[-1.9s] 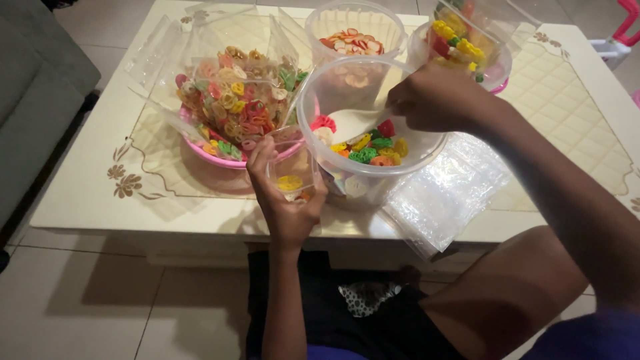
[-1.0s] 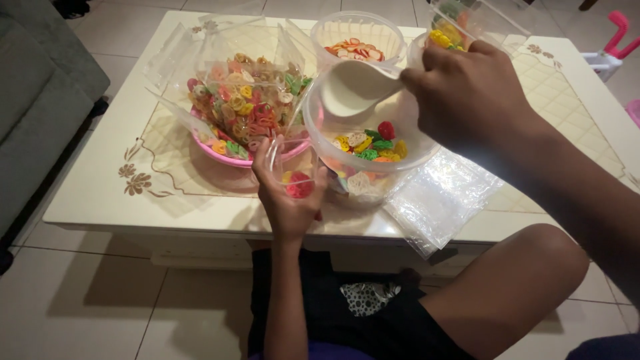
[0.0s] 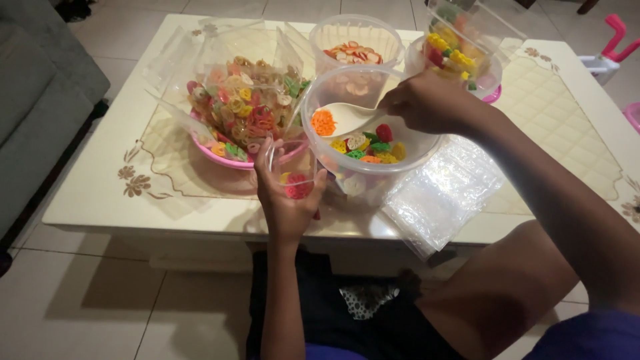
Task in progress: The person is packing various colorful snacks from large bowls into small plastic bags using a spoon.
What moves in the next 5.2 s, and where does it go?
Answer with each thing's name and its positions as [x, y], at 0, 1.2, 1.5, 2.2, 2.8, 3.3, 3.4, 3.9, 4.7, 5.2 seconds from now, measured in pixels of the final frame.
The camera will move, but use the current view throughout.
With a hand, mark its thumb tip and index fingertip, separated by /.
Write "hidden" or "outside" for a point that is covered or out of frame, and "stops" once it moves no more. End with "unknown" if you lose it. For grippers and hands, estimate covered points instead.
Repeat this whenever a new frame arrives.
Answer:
white plastic spoon: [350, 117] [356, 146] [382, 156] stops
small clear plastic bag of colorful snacks: [295, 183] [305, 230] [313, 249] [339, 178] [356, 200] [350, 214] [353, 217] [351, 209] [346, 211] [375, 192]
left hand: [326, 172]/[268, 138] [268, 234]/[273, 146] [246, 214]/[295, 143] [340, 212]/[327, 168] [362, 234]/[353, 173] [355, 222]/[347, 198] [353, 228]/[347, 204] [354, 213]/[351, 181] [338, 214]/[345, 178] [366, 231]/[358, 200]
right hand: [390, 113]/[384, 117] [384, 133]/[378, 123] [345, 293]/[328, 250] [341, 216]/[351, 214] [356, 224]/[362, 209] [355, 230]/[360, 229] [354, 231]/[358, 217] [351, 225]/[355, 210] [357, 218]/[359, 219] [390, 203]/[387, 204]

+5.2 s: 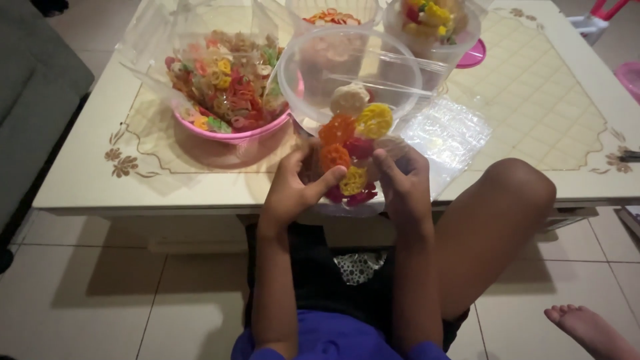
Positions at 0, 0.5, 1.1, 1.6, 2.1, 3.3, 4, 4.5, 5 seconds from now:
small clear plastic bag of colorful snacks: [356, 135] [355, 134] [337, 119] [352, 114] [357, 128] [356, 120] [354, 130] [346, 121] [357, 133]
left hand: [350, 174]/[341, 147] [351, 160]/[344, 145] [338, 171]/[313, 115] [360, 183]/[343, 158] [357, 187]/[342, 171] [358, 174]/[351, 154] [365, 155]/[362, 146] [337, 138]/[342, 139] [363, 160]/[357, 131]
right hand: [370, 141]/[368, 147] [360, 157]/[362, 141] [339, 174]/[346, 149] [348, 179]/[363, 146] [360, 190]/[361, 164] [350, 181]/[349, 171] [357, 163]/[359, 153] [352, 157]/[353, 146] [365, 153]/[370, 145]

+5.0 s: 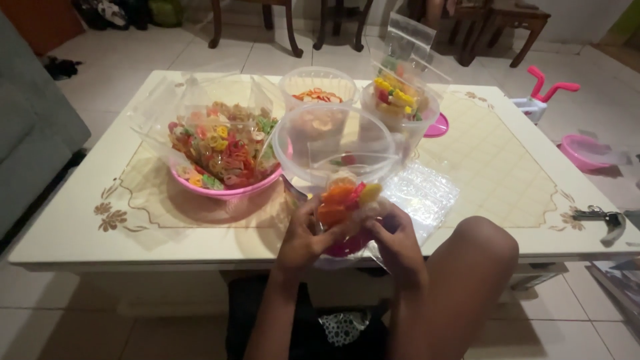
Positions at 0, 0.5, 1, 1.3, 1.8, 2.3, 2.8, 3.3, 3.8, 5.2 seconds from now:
white plastic spoon: [347, 171] [347, 171] [347, 171] [347, 171] [347, 171] [347, 171] [347, 171] [347, 171] [347, 171] [323, 143]
small clear plastic bag of colorful snacks: [347, 202] [343, 210] [329, 222] [331, 225] [322, 238] [294, 233] [292, 212] [291, 205] [277, 204] [278, 198]
left hand: [353, 227]/[347, 200] [343, 225]/[340, 196] [331, 215]/[333, 202] [334, 216]/[335, 202] [304, 230]/[322, 185] [297, 234]/[276, 177] [314, 211]/[273, 172] [322, 221]/[265, 165] [313, 209]/[256, 169] [314, 206]/[253, 165]
right hand: [355, 220]/[359, 213] [359, 215]/[353, 203] [342, 220]/[339, 209] [334, 222]/[339, 207] [328, 234]/[333, 210] [324, 229]/[320, 210] [321, 230]/[320, 220] [328, 228]/[322, 220] [334, 151]/[334, 145] [367, 142]/[350, 136]

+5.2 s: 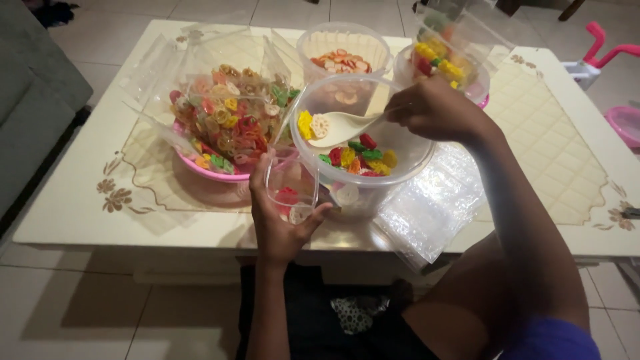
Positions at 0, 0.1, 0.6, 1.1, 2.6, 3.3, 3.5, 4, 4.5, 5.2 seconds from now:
white plastic spoon: [347, 127] [352, 124] [367, 122] [358, 145] [372, 148] [352, 151] [357, 138] [350, 151] [366, 165] [378, 174]
small clear plastic bag of colorful snacks: [292, 195] [292, 195] [298, 199] [296, 202] [256, 224] [268, 217] [284, 217] [305, 209] [291, 227] [331, 247]
left hand: [333, 205]/[263, 155] [337, 205]/[269, 153] [329, 203]/[276, 159] [329, 199]/[276, 164] [291, 221]/[210, 189] [295, 217]/[234, 180] [308, 212]/[259, 175] [329, 204]/[279, 168] [307, 222]/[253, 167] [300, 234]/[302, 217]
right hand: [400, 126]/[379, 116] [407, 125]/[386, 115] [420, 119]/[410, 109] [421, 136]/[415, 122] [394, 137]/[387, 138] [383, 135]/[381, 126] [403, 119]/[402, 110] [413, 143]/[419, 147] [384, 144]/[381, 145] [340, 293]/[340, 254]

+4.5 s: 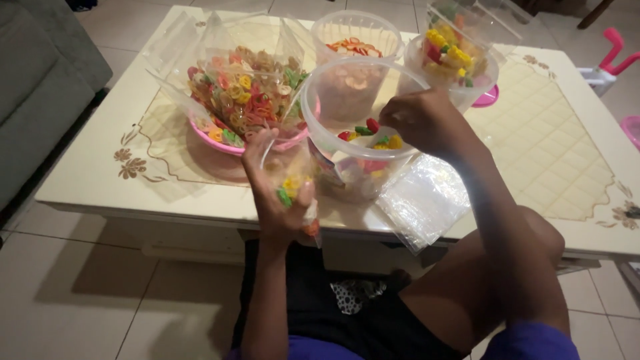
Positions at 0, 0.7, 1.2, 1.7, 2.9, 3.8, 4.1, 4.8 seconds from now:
white plastic spoon: [368, 140] [381, 145] stops
small clear plastic bag of colorful snacks: [293, 190] [330, 212] [353, 187] [345, 179] [361, 201] [356, 223] [351, 211] [347, 182]
left hand: [308, 185]/[260, 131] [300, 193]/[304, 179] [349, 216]/[348, 204] [336, 198]/[334, 196] [368, 203]/[362, 197] [371, 205]/[358, 179] [347, 191]/[338, 158] [269, 186]/[291, 147]
right hand: [386, 121]/[383, 121] [336, 258]/[338, 223] [348, 239]/[350, 216] [344, 214]/[351, 204] [369, 203]/[366, 198] [386, 195]/[379, 182] [363, 214]/[363, 187] [424, 180]/[410, 167]

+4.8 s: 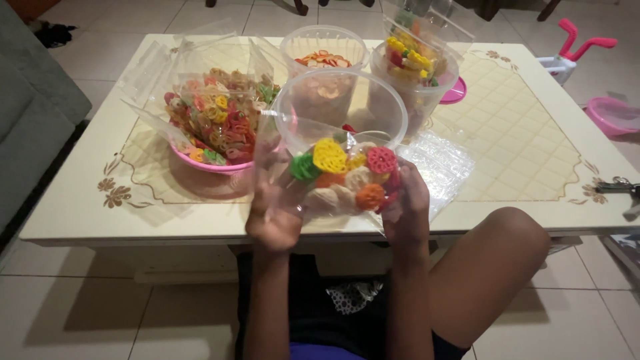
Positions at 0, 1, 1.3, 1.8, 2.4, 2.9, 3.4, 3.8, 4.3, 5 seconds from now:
small clear plastic bag of colorful snacks: [330, 177] [330, 150] [341, 162] [341, 161] [348, 178] [354, 191] [346, 189] [342, 198] [317, 188] [318, 191]
left hand: [255, 187]/[273, 148] [327, 205]/[291, 151] [343, 220]/[339, 197] [344, 210]/[342, 208] [344, 214]/[336, 209] [352, 219]/[350, 181] [341, 202]/[346, 171] [325, 228]/[336, 178] [312, 222]/[300, 205] [316, 211]/[303, 218]
right hand: [402, 168]/[389, 158] [344, 220]/[345, 200] [353, 217]/[355, 192] [352, 214]/[364, 188] [355, 205]/[367, 205] [352, 220]/[356, 181] [352, 220]/[358, 177] [354, 207]/[354, 192] [332, 202]/[332, 196] [335, 197]/[332, 194]

